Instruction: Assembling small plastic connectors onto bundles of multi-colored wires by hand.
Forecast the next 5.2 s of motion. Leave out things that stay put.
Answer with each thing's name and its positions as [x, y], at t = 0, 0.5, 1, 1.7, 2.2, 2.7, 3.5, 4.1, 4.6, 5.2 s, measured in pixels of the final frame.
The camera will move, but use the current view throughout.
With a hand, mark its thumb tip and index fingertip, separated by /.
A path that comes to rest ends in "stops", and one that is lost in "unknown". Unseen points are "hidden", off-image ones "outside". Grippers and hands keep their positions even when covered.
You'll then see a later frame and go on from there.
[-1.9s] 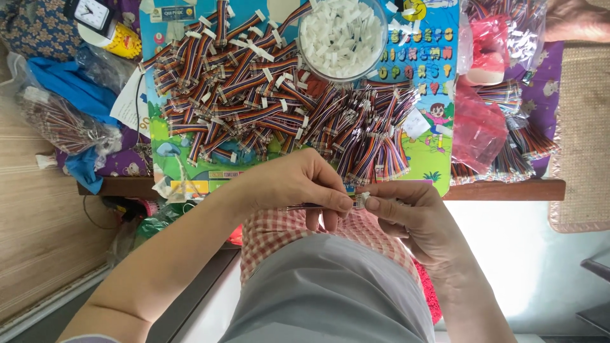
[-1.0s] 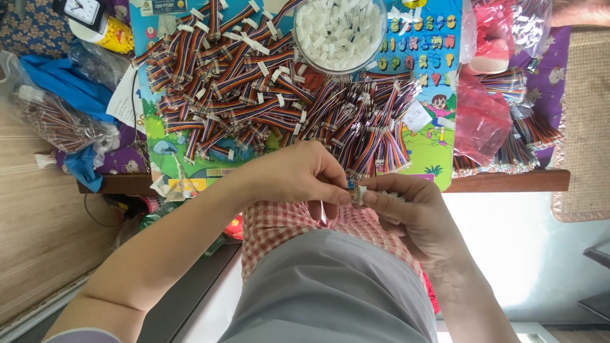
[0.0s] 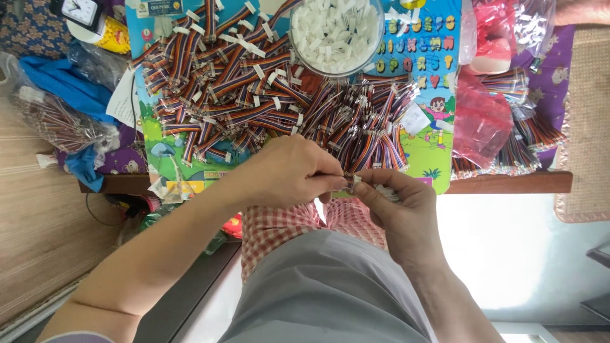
multi-colored ribbon wire: [326, 185] [307, 143] hidden hidden hidden hidden hidden hidden hidden hidden
multi-colored ribbon wire: hidden hidden [367, 153] [346, 141] [331, 185] [334, 188] [322, 195] [323, 190] [321, 202] [316, 200]
small white plastic connector: [356, 182] [328, 144] hidden hidden hidden hidden hidden hidden hidden hidden
handful of white connectors: [385, 192] hidden hidden hidden hidden hidden [379, 201] [378, 208] [384, 208] [399, 217]
left hand: [338, 180]/[343, 190] [317, 152]/[319, 162] [360, 165]/[350, 164] [363, 155]/[371, 155] [353, 158]/[363, 161] [359, 181]/[361, 189] [349, 194]/[352, 201] [349, 189]/[357, 193] [352, 211]/[360, 214] [342, 205]/[344, 211]
right hand: [354, 188]/[357, 181] [360, 176]/[355, 166] [362, 174]/[367, 173] [354, 179]/[353, 183] [371, 178]/[363, 190] [367, 158]/[361, 158] [366, 181]/[351, 164] [363, 185]/[353, 173] [359, 199]/[351, 178] [367, 199]/[358, 185]

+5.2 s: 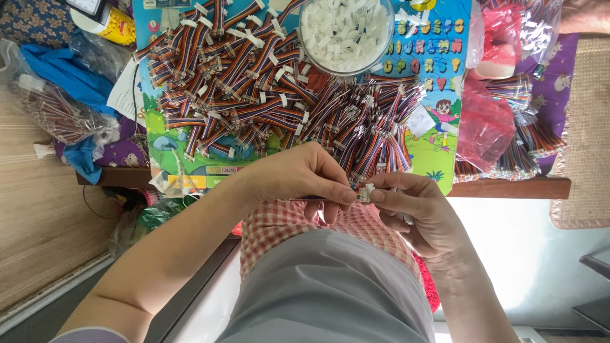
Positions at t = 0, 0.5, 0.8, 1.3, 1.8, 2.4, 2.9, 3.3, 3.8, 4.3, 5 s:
multi-colored ribbon wire: [326, 197] [330, 193] [331, 190] [333, 191] [330, 186] [328, 180] [272, 54] [276, 51] stops
multi-colored ribbon wire: hidden hidden hidden hidden hidden hidden hidden [397, 151] [386, 140] [377, 133] [366, 187]
small white plastic connector: [367, 192] [367, 191] [367, 190] [366, 190] [362, 184] [360, 179] hidden hidden hidden hidden hidden
handful of white connectors: [405, 217] [404, 216] [406, 215] [401, 196] [394, 196] [390, 193] hidden hidden hidden hidden [409, 186]
left hand: [350, 204]/[352, 210] [353, 199]/[355, 205] [356, 199]/[362, 201] [355, 197]/[358, 200] [352, 187]/[355, 197] [347, 177]/[347, 190] [283, 76]/[282, 53] [349, 151]/[349, 154] [379, 147]/[379, 147] [390, 158]/[397, 156] [387, 179]/[395, 184]
right hand: [373, 198]/[365, 185] [374, 199]/[365, 182] [374, 199]/[366, 184] [367, 200]/[368, 187] [360, 193]/[366, 183] [358, 189]/[362, 180] [416, 160]/[414, 168] [406, 167]/[414, 170] [385, 167]/[387, 173] [381, 167]/[378, 164] [383, 146]/[375, 150]

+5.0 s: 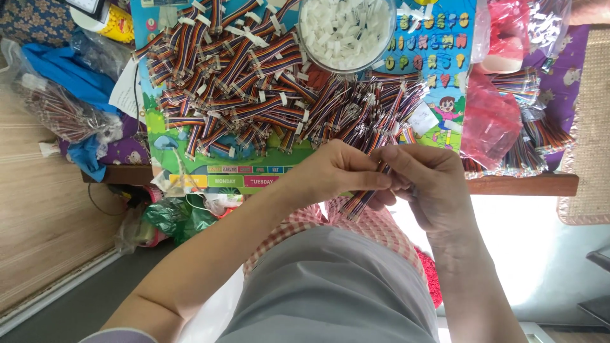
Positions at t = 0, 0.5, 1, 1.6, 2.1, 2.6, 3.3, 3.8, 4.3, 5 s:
multi-colored ribbon wire: [366, 191] [348, 183] [344, 191] [329, 193] [323, 191] [322, 194] [320, 196] [325, 195] [332, 191] [331, 189]
small white plastic connector: hidden [384, 162] [378, 182] [375, 185] [372, 184] [370, 188] [371, 192] [367, 192] [364, 190] [362, 186]
handful of white connectors: [410, 190] [409, 184] [405, 184] [413, 210] [409, 213] [408, 218] [404, 223] [397, 199] [393, 198] [390, 193]
left hand: [387, 183]/[396, 187] [371, 179]/[378, 183] [367, 197]/[377, 202] [361, 194]/[365, 199] [356, 195]/[361, 199] [354, 199]/[361, 199] [355, 199]/[362, 201] [351, 201]/[358, 203] [353, 200]/[353, 211] [351, 187]/[346, 203]
right hand: [383, 149]/[375, 153] [393, 163]/[379, 146] [379, 188]/[373, 154] [382, 191]/[373, 175] [378, 192]/[372, 173] [376, 196]/[370, 176] [375, 201]/[371, 186] [367, 201]/[370, 188] [360, 199]/[366, 186] [358, 195]/[366, 181]

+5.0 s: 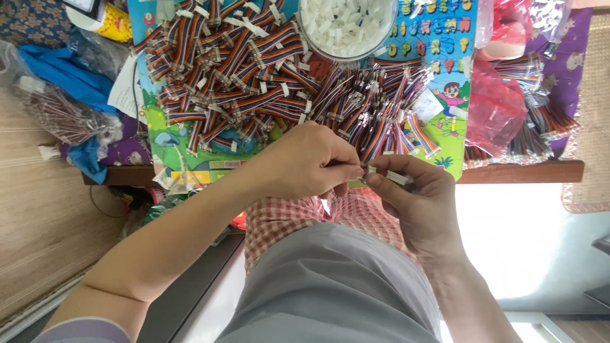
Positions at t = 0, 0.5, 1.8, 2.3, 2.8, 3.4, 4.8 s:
multi-colored ribbon wire: [422, 135] [422, 135] [409, 142] [376, 132] [375, 169] [367, 168] [359, 180]
handful of white connectors: [398, 178] [386, 173] [417, 198] [408, 181] [416, 180] [427, 179] [413, 198]
left hand: [359, 171]/[354, 188] [348, 161]/[347, 177] [394, 149]/[405, 149] [389, 139]/[397, 141] [393, 162]/[403, 161] [386, 161]/[392, 161] [384, 180]/[391, 181]
right hand: [365, 181]/[372, 167] [357, 177]/[361, 165] [398, 168]/[377, 166] [376, 170]/[370, 176] [412, 148]/[396, 150] [415, 157]/[390, 134] [394, 176]/[383, 166]

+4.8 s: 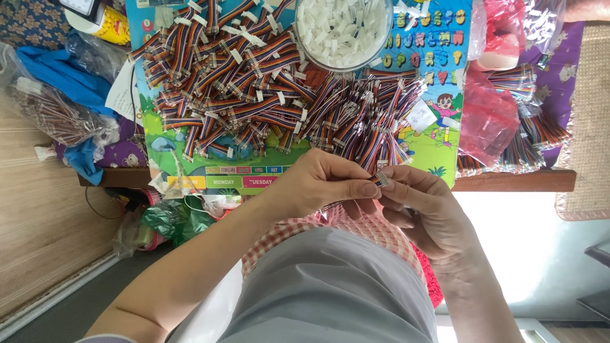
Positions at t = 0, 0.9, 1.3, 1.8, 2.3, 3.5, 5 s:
multi-colored ribbon wire: [351, 193] [337, 202] [331, 204] [328, 199] [327, 201] [331, 196] [338, 182]
small white plastic connector: [384, 181] [379, 191] [377, 195] [377, 193] [374, 197] [374, 192] [371, 183]
handful of white connectors: [405, 210] hidden hidden hidden hidden [412, 219] [405, 196]
left hand: [375, 193]/[383, 194] [363, 207]/[365, 212] [364, 209]/[364, 213] [362, 200]/[363, 208] [358, 205]/[364, 209] [363, 199]/[368, 202] [358, 185]/[359, 200]
right hand: [386, 188]/[376, 177] [387, 203]/[377, 185] [382, 206]/[372, 183] [380, 203]/[372, 181] [380, 206]/[372, 187] [380, 200]/[369, 181] [367, 194]/[372, 181]

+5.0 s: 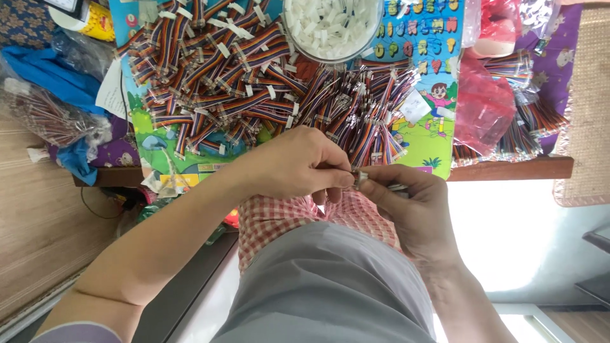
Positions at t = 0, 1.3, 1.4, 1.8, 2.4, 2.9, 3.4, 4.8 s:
multi-colored ribbon wire: [326, 178] [255, 129] stops
multi-colored ribbon wire: hidden [366, 147] [366, 144] [371, 135] [364, 194] [365, 168] [342, 178] [333, 191]
small white plastic connector: [362, 177] [282, 132] stops
small white plastic connector: hidden hidden hidden hidden hidden hidden [373, 166] [369, 182]
handful of white connectors: [397, 189] hidden hidden hidden hidden hidden [388, 181] [398, 207]
left hand: [348, 180]/[350, 195] [321, 140]/[321, 135] [342, 151]/[344, 152] [384, 159]/[388, 161] [378, 183]/[380, 190] [375, 165]/[376, 170] [363, 176]/[373, 177] [355, 196]/[362, 201]
right hand: [359, 188]/[364, 175] [358, 159]/[364, 161] [372, 159]/[371, 158] [363, 166]/[360, 164] [390, 151]/[373, 159] [376, 145]/[370, 143] [380, 160]/[368, 145] [379, 186]/[368, 174]

